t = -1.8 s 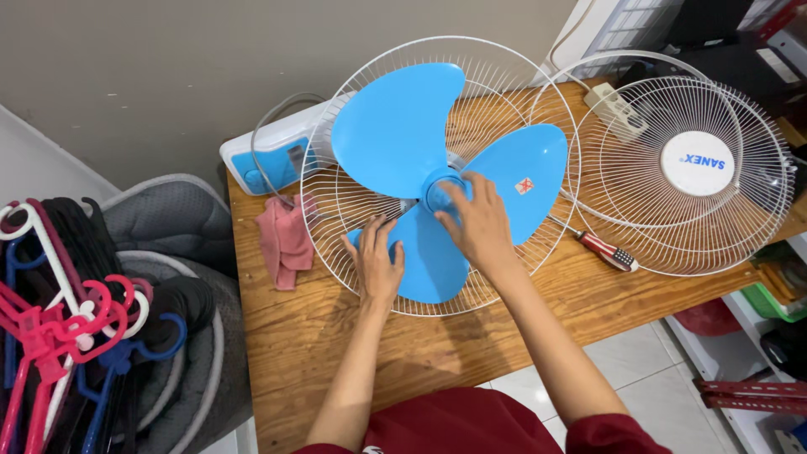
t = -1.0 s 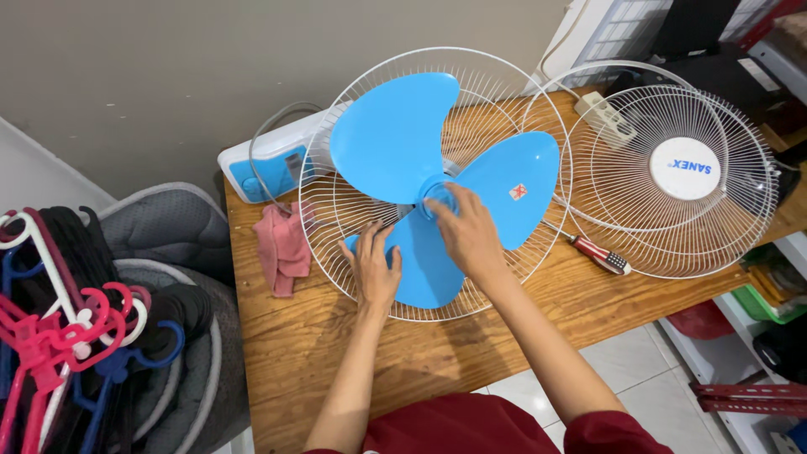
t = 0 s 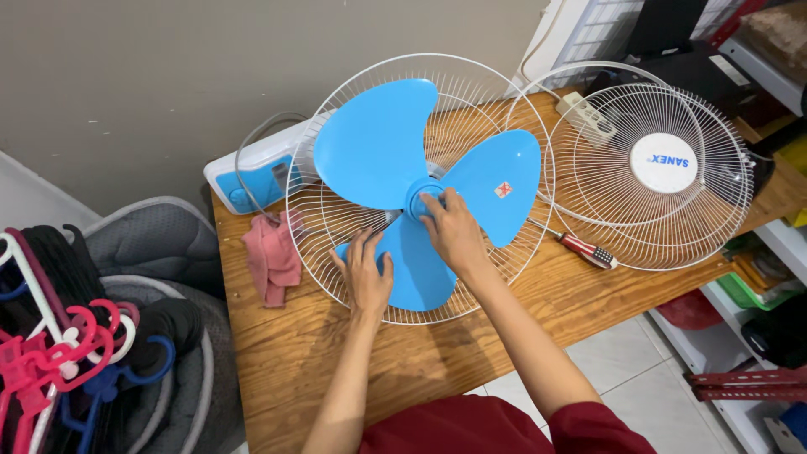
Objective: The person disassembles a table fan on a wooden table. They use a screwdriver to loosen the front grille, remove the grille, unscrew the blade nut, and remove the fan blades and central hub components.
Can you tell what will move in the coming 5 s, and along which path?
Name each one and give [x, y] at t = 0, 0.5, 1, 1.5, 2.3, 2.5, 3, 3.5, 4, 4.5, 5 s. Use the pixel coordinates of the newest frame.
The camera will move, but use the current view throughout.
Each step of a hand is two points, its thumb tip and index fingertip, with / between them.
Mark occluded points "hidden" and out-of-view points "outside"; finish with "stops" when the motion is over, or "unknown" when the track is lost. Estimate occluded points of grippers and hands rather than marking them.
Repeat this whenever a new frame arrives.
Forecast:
blue blade cap nut: [426, 202] [426, 199] [427, 202] [427, 201] [427, 199] [430, 201] [524, 251] [597, 289] [608, 289] [608, 301] [608, 301]
left hand: [386, 256]/[380, 235] [386, 255]/[381, 235] [386, 257]/[380, 237] [386, 257]/[382, 237] [388, 257]/[382, 236] [388, 258]/[383, 238] [402, 252]/[403, 238] [526, 278]/[532, 274] [525, 271]/[534, 267] [399, 236]/[376, 227] [410, 228]/[396, 219]
right hand: [424, 219]/[424, 196] [435, 225]/[422, 197] [427, 197]/[448, 212] [431, 223]/[416, 203] [430, 227]/[415, 205] [424, 216]/[428, 195] [510, 215]/[522, 196] [598, 289]/[615, 279] [604, 279]/[622, 269] [477, 216]/[476, 211] [434, 208]/[429, 216]

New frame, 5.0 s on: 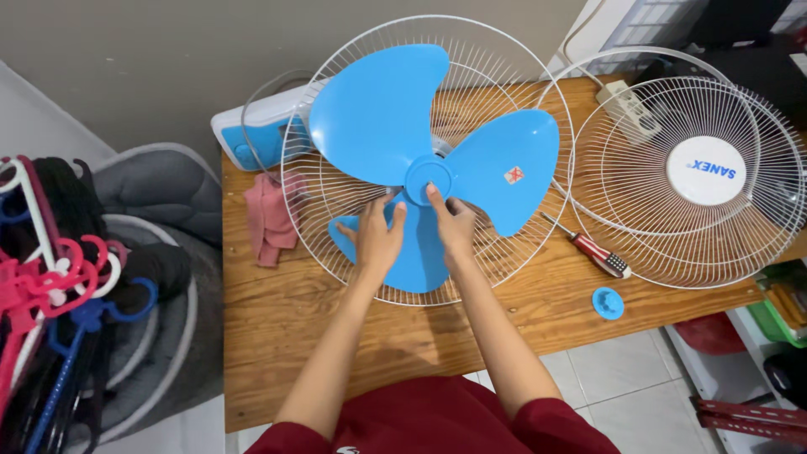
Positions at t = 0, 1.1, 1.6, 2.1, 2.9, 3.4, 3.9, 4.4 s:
blue three-blade fan propeller: [429, 180] [437, 206] [517, 225] [658, 258] [610, 139] [547, 130] [545, 144] [522, 166]
left hand: [403, 206]/[392, 196] [415, 208]/[407, 210] [496, 225]/[486, 222] [647, 256]/[636, 241] [615, 204]/[594, 181] [599, 189]/[564, 164] [603, 187]/[572, 159] [653, 200]/[660, 181]
right hand: [432, 189]/[427, 197] [457, 242]/[447, 249] [677, 348]/[653, 328] outside [764, 179]/[738, 182] [670, 145]/[651, 156] [654, 167]/[656, 159] [685, 155]/[704, 139]

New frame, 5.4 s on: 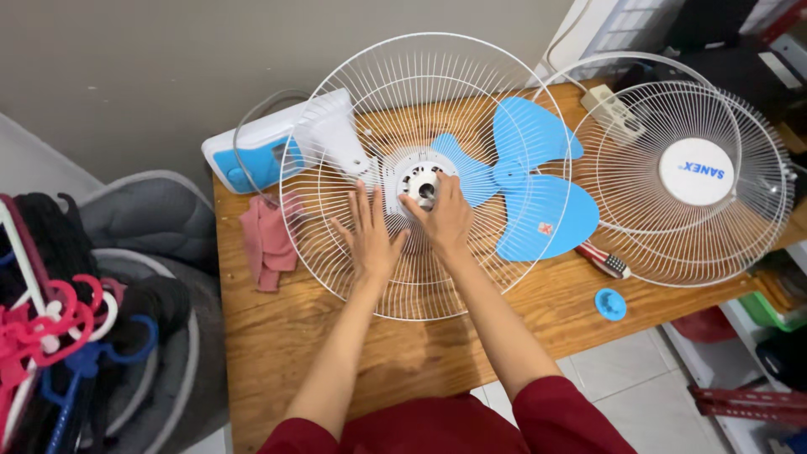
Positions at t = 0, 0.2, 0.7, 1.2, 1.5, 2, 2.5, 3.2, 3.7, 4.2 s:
left hand: [407, 234]/[374, 188] [408, 235]/[376, 187] [405, 236]/[372, 188] [402, 239]/[370, 193] [333, 234]/[321, 215] [304, 243]/[299, 221] stops
right hand: [401, 199]/[440, 174] [406, 203]/[440, 175] [408, 208]/[436, 180] [407, 212]/[435, 180] [403, 201]/[435, 172] [405, 211]/[424, 177] [426, 215]/[412, 188] [419, 226]/[428, 164] [406, 206]/[433, 181] [439, 206]/[408, 182]

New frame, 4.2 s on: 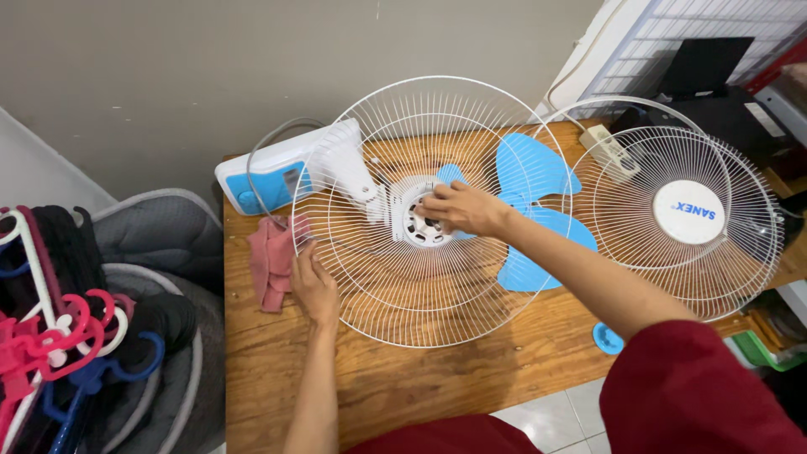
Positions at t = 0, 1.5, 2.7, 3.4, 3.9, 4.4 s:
right hand: [444, 232]/[416, 208] [447, 230]/[408, 219] [449, 231]/[408, 221] [403, 228]/[436, 201] [449, 231]/[406, 226] [405, 243]/[441, 201]

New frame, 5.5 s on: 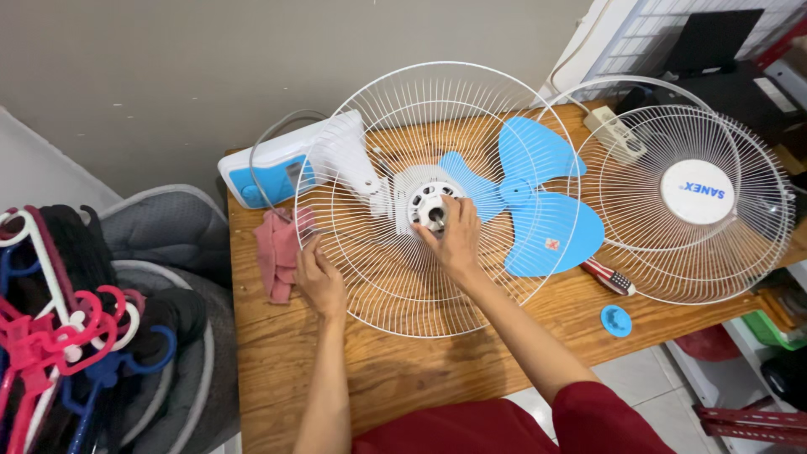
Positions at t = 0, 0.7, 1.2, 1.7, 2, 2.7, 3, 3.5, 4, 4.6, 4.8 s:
left hand: [319, 250]/[317, 235] [319, 251]/[317, 235] [319, 250]/[318, 235] [320, 250]/[320, 235] [320, 250]/[319, 234] [321, 249]/[319, 234] [319, 248]/[318, 233] [279, 257]/[273, 241] [325, 202]/[330, 190] [364, 197]/[349, 165] [367, 191]/[352, 163]
right hand: [412, 232]/[444, 199] [449, 238]/[419, 201] [412, 222]/[448, 197] [446, 234]/[426, 207] [414, 234]/[464, 194] [447, 233]/[425, 209] [407, 234]/[449, 198] [426, 237]/[435, 200] [429, 239]/[434, 201] [420, 236]/[450, 210] [428, 243]/[438, 207]

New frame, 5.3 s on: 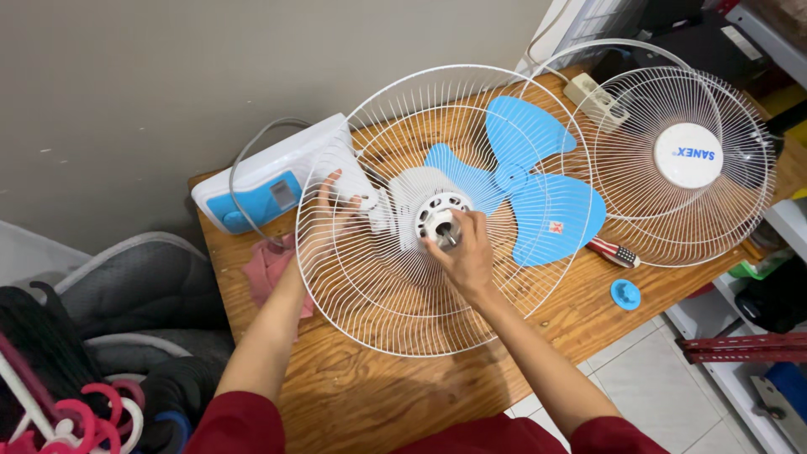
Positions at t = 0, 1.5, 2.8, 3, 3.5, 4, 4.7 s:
white ring lock nut: [443, 227] [438, 267] [612, 303] [617, 309] [637, 344] stops
white rear wire grille: [444, 216] [442, 277] [471, 290] [476, 302] [462, 337] [427, 402] [388, 433]
left hand: [355, 201]/[335, 171] [354, 203]/[333, 175] [517, 301]/[525, 295] [475, 302]/[483, 295] [398, 378]/[400, 366] outside/[385, 449] [419, 445]/[379, 432]
right hand: [422, 243]/[453, 211] [437, 291]/[435, 248] [594, 307]/[610, 292] [625, 303]/[609, 288] [598, 316]/[569, 310] [552, 307]/[527, 310] [465, 293]/[455, 308]

